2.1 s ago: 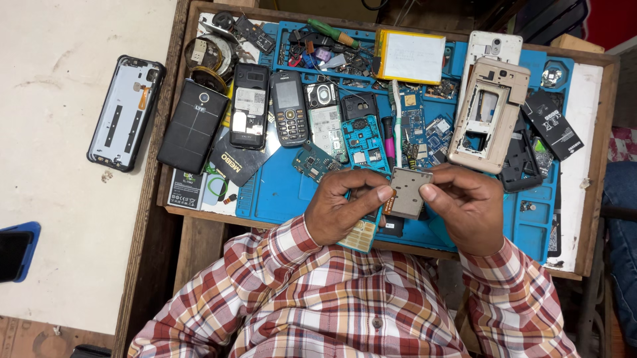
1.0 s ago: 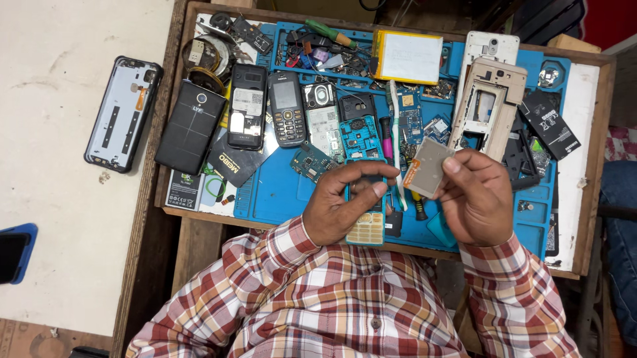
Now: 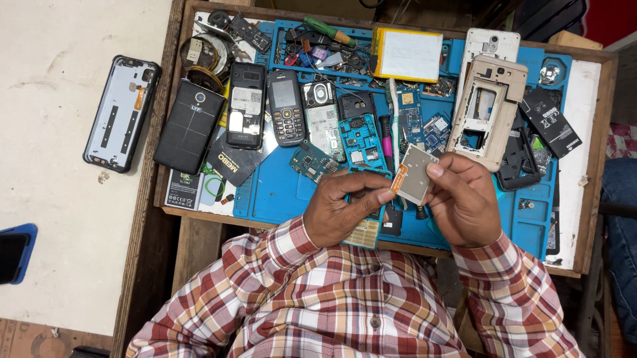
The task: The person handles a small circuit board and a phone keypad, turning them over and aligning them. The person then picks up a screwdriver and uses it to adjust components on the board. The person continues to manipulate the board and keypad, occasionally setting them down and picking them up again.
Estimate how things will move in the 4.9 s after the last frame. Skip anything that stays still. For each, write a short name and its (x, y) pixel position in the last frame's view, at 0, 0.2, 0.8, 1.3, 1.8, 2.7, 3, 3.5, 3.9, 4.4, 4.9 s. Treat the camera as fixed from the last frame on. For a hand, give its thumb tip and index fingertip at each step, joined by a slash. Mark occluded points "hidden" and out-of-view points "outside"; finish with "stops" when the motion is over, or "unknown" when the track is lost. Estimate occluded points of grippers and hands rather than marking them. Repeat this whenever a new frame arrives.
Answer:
small metal-backed LCD module with orange ribbon: (415, 174) (414, 174) (432, 164) (398, 190) (397, 200) (411, 190) (386, 199) (381, 204) (375, 208) (373, 202) (398, 180)
teal phone front housing with keypad: (366, 217) (367, 216) (372, 202) (371, 215) (368, 214) (365, 212) (365, 215) (366, 217) (367, 219) (368, 213) (394, 191)
left hand: (387, 197)/(394, 189) (390, 197)/(396, 186) (372, 183)/(392, 155) (364, 192)/(376, 130) (365, 172)/(394, 151) (361, 175)/(386, 142) (358, 183)/(387, 141) (364, 184)/(390, 143) (369, 182)/(394, 153) (367, 179)/(386, 139) (387, 196)/(388, 150)
right hand: (438, 167)/(433, 175) (439, 170)/(430, 176) (456, 166)/(449, 169) (413, 193)/(414, 191) (411, 207)/(414, 200) (426, 196)/(429, 187) (402, 204)/(403, 202) (394, 208)/(396, 207) (387, 222)/(398, 213) (402, 201)/(402, 183) (419, 181)/(419, 169)

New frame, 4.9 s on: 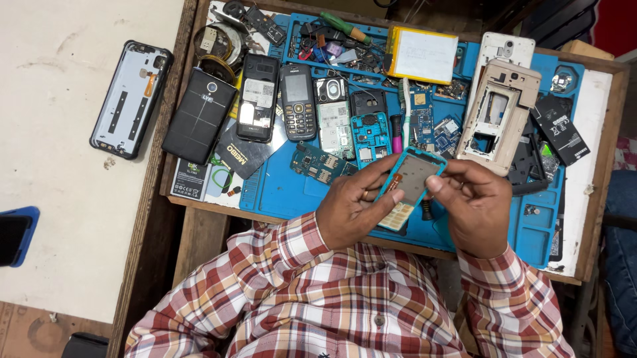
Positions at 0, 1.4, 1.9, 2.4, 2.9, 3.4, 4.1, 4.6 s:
small metal-backed LCD module with orange ribbon: (412, 179) (414, 166) (413, 154) (413, 156) (417, 161) (409, 183) (403, 176) (404, 180)
teal phone front housing with keypad: (407, 190) (411, 181) (411, 170) (413, 171) (415, 176) (410, 193) (403, 189) (404, 195)
left hand: (401, 194)/(405, 147) (392, 183)/(396, 148) (386, 183)/(389, 139) (386, 186)/(390, 141) (389, 189)/(393, 144) (399, 193)/(405, 170) (392, 180)/(398, 171) (394, 183)/(403, 169)
right hand: (433, 181)/(433, 169) (450, 173)/(430, 170) (440, 179)/(428, 163) (440, 179)/(430, 162) (438, 180)/(429, 166) (430, 197)/(427, 183) (468, 177)/(457, 155) (447, 197)/(429, 206)

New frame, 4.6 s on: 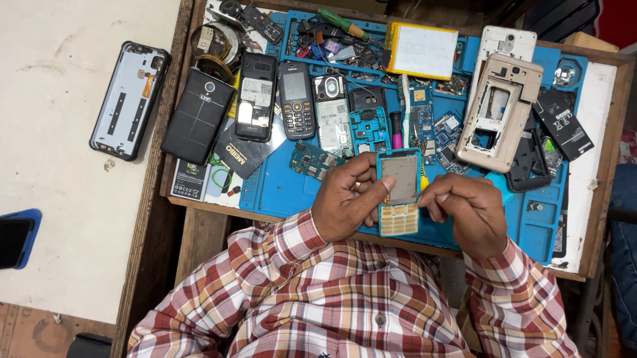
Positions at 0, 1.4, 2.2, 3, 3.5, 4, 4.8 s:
small metal-backed LCD module with orange ribbon: (399, 177) (392, 177) (405, 166) (407, 175) (411, 166) (413, 167) (409, 179)
teal phone front housing with keypad: (399, 192) (401, 186) (399, 179) (401, 188) (408, 179) (409, 181) (399, 189)
left hand: (389, 180)/(398, 166) (404, 202)/(401, 140) (384, 175)/(388, 139) (384, 180)/(392, 150) (387, 180)/(391, 137) stops
right hand: (443, 193)/(425, 202) (436, 180)/(442, 174) (434, 183)/(444, 180) (422, 186)/(432, 182) (417, 188)/(423, 181) (412, 184)/(422, 178) (434, 174)/(444, 170)

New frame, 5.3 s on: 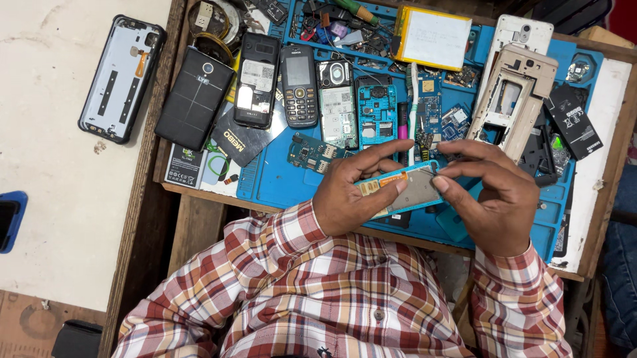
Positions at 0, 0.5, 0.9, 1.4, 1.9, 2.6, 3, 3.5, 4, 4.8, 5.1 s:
small metal-backed LCD module with orange ribbon: (410, 189) (410, 195) (410, 196) (409, 197) (411, 198) (408, 207) (408, 206) (414, 206) (410, 188) (405, 162) (403, 166)
teal phone front housing with keypad: (398, 190) (398, 195) (399, 195) (399, 195) (402, 195) (399, 202) (398, 201) (404, 202) (413, 206) (393, 171) (393, 175)
left hand: (400, 185)/(408, 140) (405, 196)/(412, 145) (406, 199)/(414, 149) (405, 201)/(414, 153) (409, 204)/(420, 171) (400, 200)/(412, 149) (401, 202)/(413, 152) (408, 209)/(422, 173) (409, 214)/(421, 191) (383, 167)/(383, 145) (378, 161)/(385, 150)
right hand: (438, 182)/(445, 173) (426, 185)/(432, 177) (422, 190)/(425, 181) (423, 199)/(429, 189) (428, 199)/(434, 190) (423, 200)/(429, 196) (422, 204)/(427, 204) (427, 206)/(436, 204) (459, 209)/(471, 204) (428, 182)/(434, 178) (427, 178)/(435, 175)

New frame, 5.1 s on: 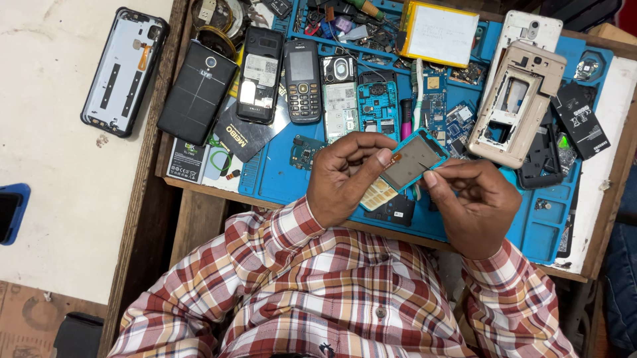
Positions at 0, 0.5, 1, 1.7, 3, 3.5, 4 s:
small metal-backed LCD module with orange ribbon: (410, 163) (408, 163) (410, 163) (413, 168) (410, 174) (414, 187) (408, 154)
teal phone front housing with keypad: (400, 172) (399, 172) (398, 169) (398, 173) (401, 187) (404, 198) (396, 170)
left hand: (385, 158)/(393, 146) (392, 166)/(389, 142) (397, 174)/(386, 150) (400, 183)/(396, 153) (392, 175)/(395, 167) (394, 184)/(405, 176) (384, 158)/(390, 147)
right hand: (434, 176)/(442, 173) (430, 177)/(437, 173) (428, 175)/(436, 171) (430, 175)/(436, 173) (432, 182)/(437, 177) (424, 189)/(425, 176) (413, 172)/(414, 157)

